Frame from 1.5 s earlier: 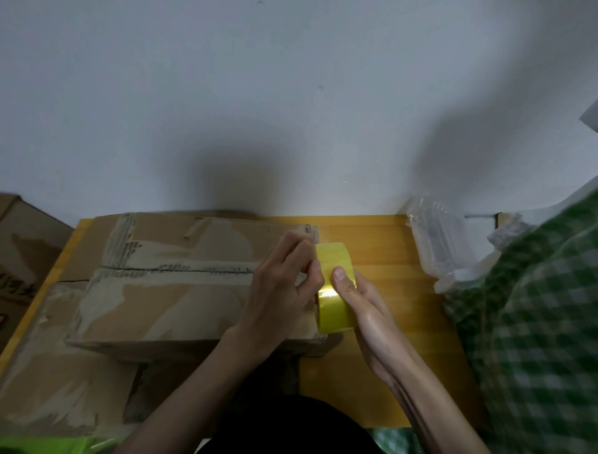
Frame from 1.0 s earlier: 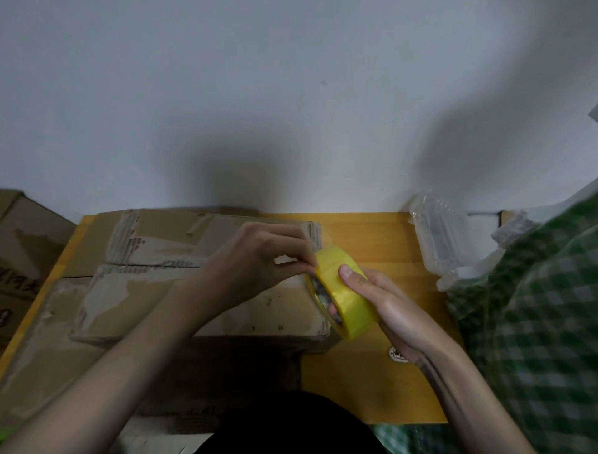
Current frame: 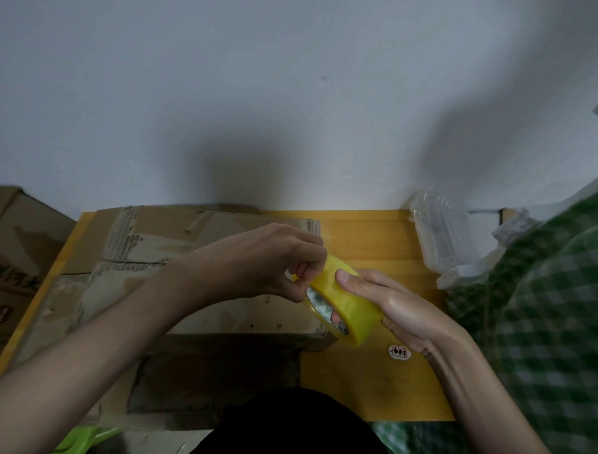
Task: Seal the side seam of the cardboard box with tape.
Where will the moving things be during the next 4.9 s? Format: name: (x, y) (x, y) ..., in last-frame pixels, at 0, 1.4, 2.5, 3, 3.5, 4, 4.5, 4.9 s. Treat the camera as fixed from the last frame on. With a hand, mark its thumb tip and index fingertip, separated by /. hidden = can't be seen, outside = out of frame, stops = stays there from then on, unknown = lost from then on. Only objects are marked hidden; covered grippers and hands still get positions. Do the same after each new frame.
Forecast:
yellow packing tape roll: (341, 300) (339, 313) (338, 295) (340, 272) (332, 261) (328, 264) (323, 268) (354, 301)
left hand: (297, 286)/(300, 281) (311, 304)/(316, 281) (282, 256)/(283, 256) (308, 261)/(305, 263) (289, 194)/(293, 212) (313, 244)/(322, 231) (303, 204)/(303, 207) (314, 180)/(311, 182)
right hand: (334, 270)/(316, 287) (332, 273)/(318, 291) (330, 252)/(323, 278) (334, 247)/(339, 259) (333, 256)/(334, 247) (318, 258)/(326, 250) (326, 261)/(325, 257) (345, 284)/(343, 285)

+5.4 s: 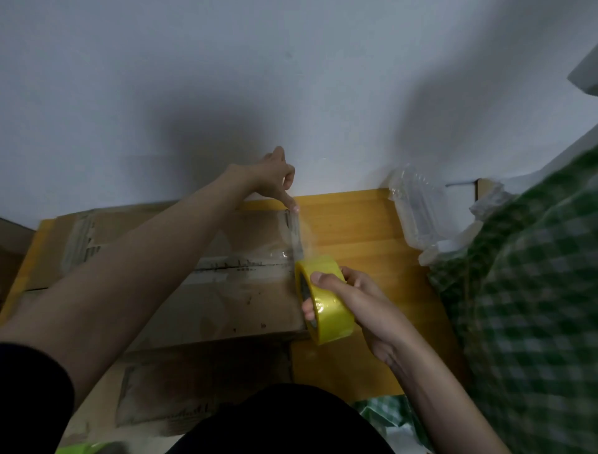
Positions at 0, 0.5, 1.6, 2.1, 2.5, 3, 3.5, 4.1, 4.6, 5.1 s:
yellow packing tape roll: (324, 300) (321, 284) (333, 270) (327, 278) (319, 294) (332, 389) (325, 391) (320, 364) (321, 344) (316, 338)
left hand: (297, 211)/(283, 188) (297, 208)/(274, 191) (298, 215)/(297, 167) (285, 245)/(302, 218) (282, 241)/(303, 218) (283, 240)/(302, 218) (285, 244)/(302, 220) (317, 282)/(310, 244) (316, 286)/(306, 243) (316, 291)/(305, 244)
right hand: (311, 275)/(312, 279) (312, 261)/(306, 273) (330, 258)/(321, 261) (318, 255)/(310, 262) (312, 279)/(305, 279) (325, 342)/(318, 348) (316, 359)/(314, 360) (313, 336)/(304, 345) (316, 309)/(308, 327) (321, 303)/(308, 326)

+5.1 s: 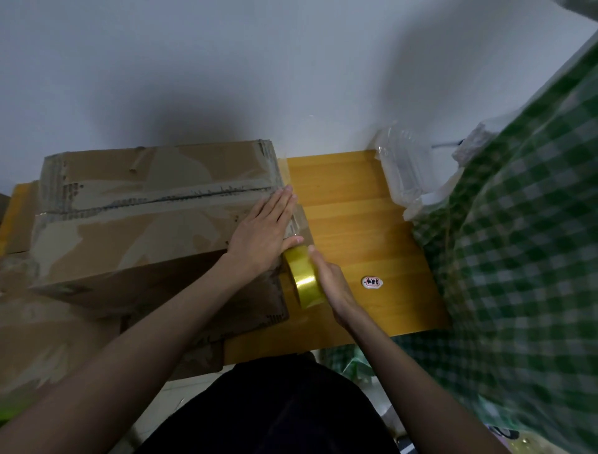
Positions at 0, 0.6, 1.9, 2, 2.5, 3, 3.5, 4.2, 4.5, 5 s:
yellow packing tape roll: (305, 276) (307, 275) (307, 284) (308, 288) (310, 297) stops
small white oval cutter: (372, 282) (365, 291) (331, 250) (329, 247) (315, 257) (310, 258) (305, 258) (351, 271) (355, 297) hidden
left hand: (304, 235)/(293, 190) (297, 227)/(301, 200) (309, 275)/(316, 288) (308, 275)/(313, 295) (311, 282)/(310, 306) (312, 282)/(312, 305) (311, 284)/(312, 306) (310, 282)/(313, 303) (312, 283)/(314, 303) (315, 284)/(316, 305)
right hand: (309, 246)/(298, 272) (368, 293)/(371, 288) (331, 248)/(329, 242) (328, 247)/(325, 228) (313, 258)/(307, 254) (316, 263)/(305, 258) (310, 262)/(297, 258) (351, 276)/(346, 274) (356, 299)/(351, 293) (321, 251)/(311, 258)

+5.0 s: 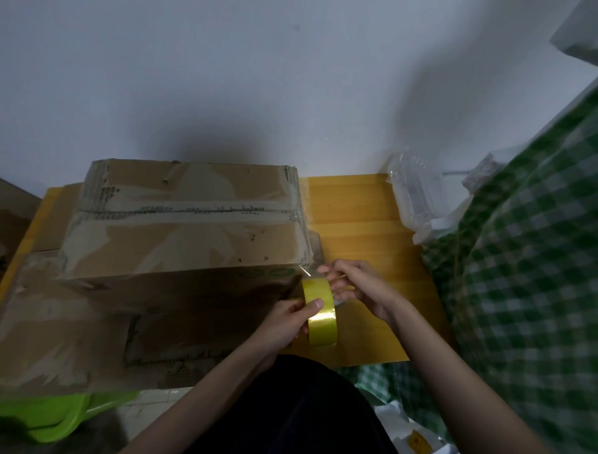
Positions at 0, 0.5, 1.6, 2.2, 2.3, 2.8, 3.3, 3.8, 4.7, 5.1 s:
yellow packing tape roll: (320, 312) (312, 313) (349, 322) (363, 318) (365, 316) (380, 300) (386, 314) stops
left hand: (321, 298)/(321, 319) (325, 306)/(318, 317) (346, 284)/(345, 287) (362, 286)/(357, 278) (357, 288)/(352, 271) (307, 248)/(312, 246) (310, 269)/(310, 256) (304, 263)/(308, 254) (302, 251)/(313, 243) (306, 222)/(307, 227)
right hand: (329, 267)/(319, 273) (321, 287)/(324, 286) (352, 297)/(355, 285) (369, 303)/(372, 300) (371, 303)/(374, 299) (381, 301)/(390, 283) (364, 314)/(375, 302) (313, 257)/(318, 259) (309, 251)/(310, 245) (309, 249)/(309, 254)

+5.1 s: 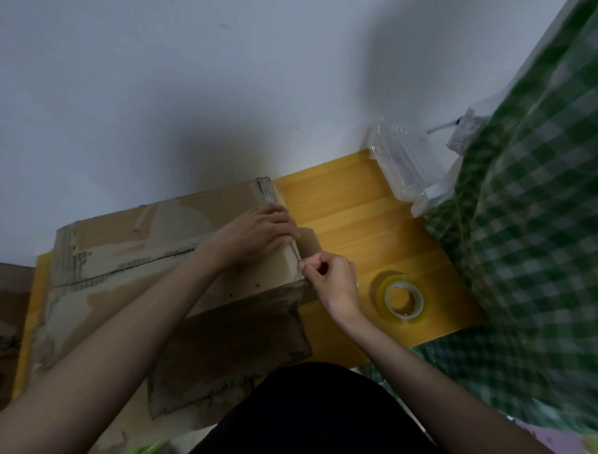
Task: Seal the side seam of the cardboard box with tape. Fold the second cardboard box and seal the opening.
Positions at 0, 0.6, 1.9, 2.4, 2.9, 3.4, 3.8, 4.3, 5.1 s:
cardboard box with green logos and white shipping label: (173, 277) (173, 277) (173, 277) (173, 277) (173, 277) (173, 277) (172, 282) (151, 278) (228, 273)
left hand: (291, 235)/(295, 237) (284, 229)/(280, 199) (280, 216)/(281, 224) (289, 241)/(292, 237) (276, 219)/(278, 212) (87, 225)/(77, 218) (35, 233)/(62, 252) outside (110, 320)/(105, 319)
right hand: (301, 263)/(302, 268) (291, 262)/(300, 267) (295, 270)/(298, 265) (296, 270)/(299, 267) (297, 271)/(298, 267) (257, 192)/(273, 190) (253, 176)/(257, 193) (276, 128)/(274, 137) (301, 232)/(316, 223)

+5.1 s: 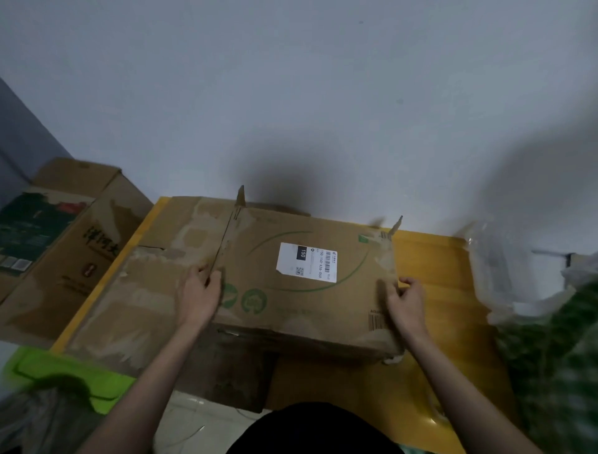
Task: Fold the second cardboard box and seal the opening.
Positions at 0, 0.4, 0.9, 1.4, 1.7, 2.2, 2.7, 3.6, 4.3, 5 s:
cardboard box with green logos and white shipping label: (306, 281) (309, 281) (390, 229) (389, 251) (397, 247) (411, 245) stops
worn brown cardboard box with torn patches: (163, 304) (163, 304) (163, 304) (163, 304) (163, 304) (163, 304) (163, 304) (176, 274) (142, 259) (119, 250)
left hand: (216, 268)/(208, 266) (253, 207)/(246, 221) (303, 182)/(293, 181) (334, 281)/(327, 245) (348, 270)/(337, 224) (286, 274)/(279, 247) (204, 355)/(195, 337) (241, 326)/(230, 326) (81, 199)/(83, 214) outside
right hand: (384, 280)/(398, 279) (384, 237)/(384, 247) (515, 223)/(519, 217) (452, 285)/(464, 270) (462, 270)/(492, 251) (357, 252)/(364, 236) (273, 324)/(271, 319) (251, 314)/(257, 320) (236, 257)/(236, 252) (264, 162)/(263, 158)

